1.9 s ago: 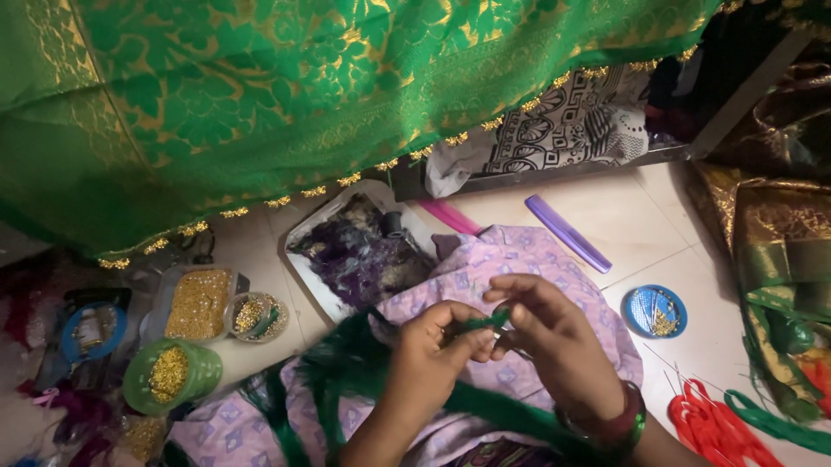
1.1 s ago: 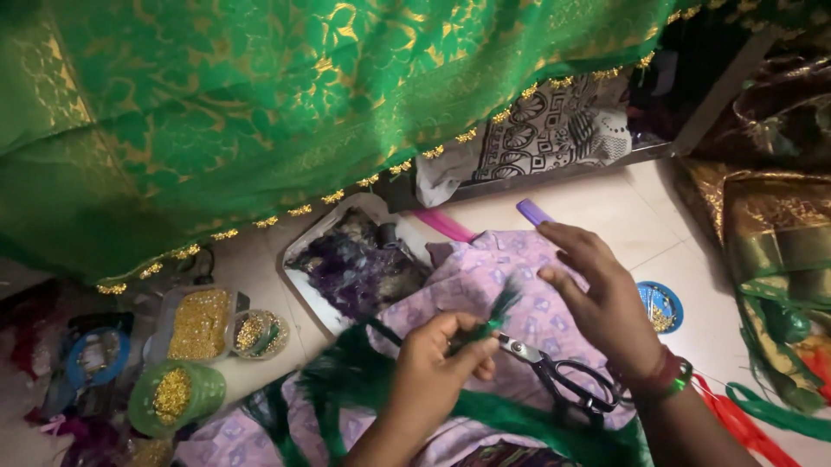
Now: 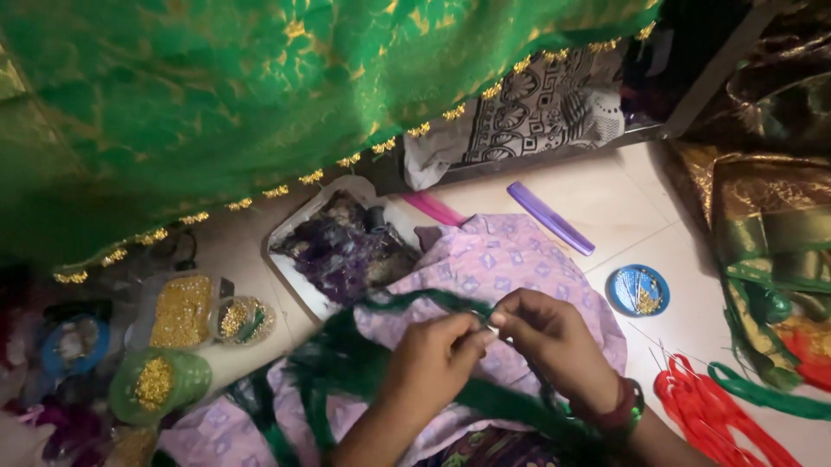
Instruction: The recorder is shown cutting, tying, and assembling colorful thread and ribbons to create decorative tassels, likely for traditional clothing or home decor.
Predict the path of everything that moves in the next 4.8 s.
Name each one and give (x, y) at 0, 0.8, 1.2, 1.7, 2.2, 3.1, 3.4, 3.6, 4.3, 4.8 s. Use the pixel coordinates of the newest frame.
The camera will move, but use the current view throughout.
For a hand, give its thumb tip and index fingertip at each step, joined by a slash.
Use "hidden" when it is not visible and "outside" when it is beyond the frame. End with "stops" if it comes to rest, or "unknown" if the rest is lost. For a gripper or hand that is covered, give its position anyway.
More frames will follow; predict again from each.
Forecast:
thin green thread strand: (448, 302) (406, 312) (504, 281) (487, 308) (392, 302) (616, 341) outside outside hidden hidden
thick green thread bundle: (474, 396) (474, 396) (474, 396) (474, 396) (474, 396) (474, 396) (474, 396) (474, 396) (434, 398) (328, 387)
left hand: (485, 333)/(476, 335) (377, 268)/(372, 247) (411, 300)/(396, 300) (447, 327)/(435, 321) (353, 291)/(357, 293) (417, 279)/(420, 261) (365, 282)/(365, 288) (352, 292)/(347, 291) (337, 331)/(343, 313) (293, 347)/(297, 324)
right hand: (497, 321)/(494, 326) (486, 430)/(487, 422) (611, 269)/(608, 267) (472, 327)/(461, 319) (594, 269)/(588, 250) (820, 304)/(802, 310) outside outside (516, 375)/(509, 352) (429, 410)/(414, 388)

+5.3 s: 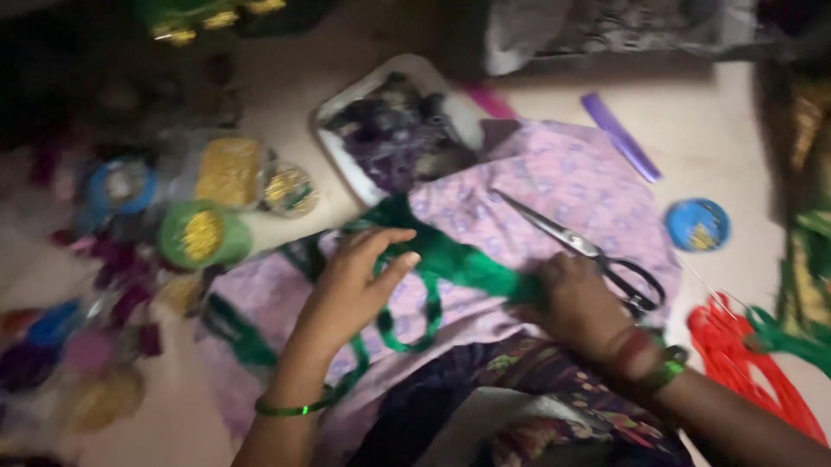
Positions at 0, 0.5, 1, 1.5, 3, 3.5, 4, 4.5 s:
thick green thread bundle: (467, 267) (547, 276) (563, 217) (749, 57) (563, 175) (499, 166) (497, 162) (510, 109)
thin green thread strand: hidden hidden hidden hidden hidden (622, 146) (631, 155) (428, 203)
left hand: (411, 257)/(407, 235) (518, 322)/(528, 293) (666, 128)/(573, 171) outside (654, 106)/(637, 91) (527, 126)/(520, 116) (545, 76)/(514, 100) (462, 21)/(455, 72)
right hand: (517, 311)/(528, 269) (603, 287)/(603, 282) (592, 208)/(568, 197) (751, 53)/outside (620, 153)/(614, 52) (770, 168)/(742, 179) (755, 159)/(742, 142) (587, 201)/(557, 193)

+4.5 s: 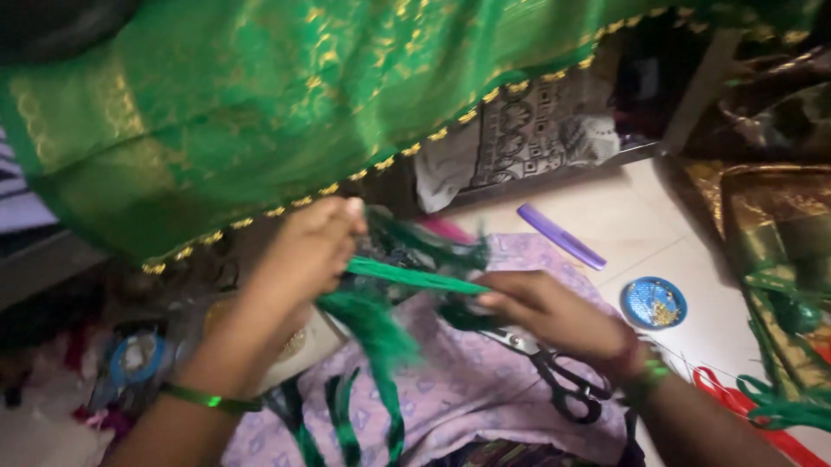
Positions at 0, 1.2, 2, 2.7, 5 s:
thick green thread bundle: (409, 246) hidden (513, 398) (475, 371) hidden
thin green thread strand: (370, 324) (444, 334) stops
left hand: (354, 206)/(360, 234) (484, 393)/(464, 385) (507, 371)/(511, 385) (470, 359)/(494, 375) (366, 359)/(355, 347)

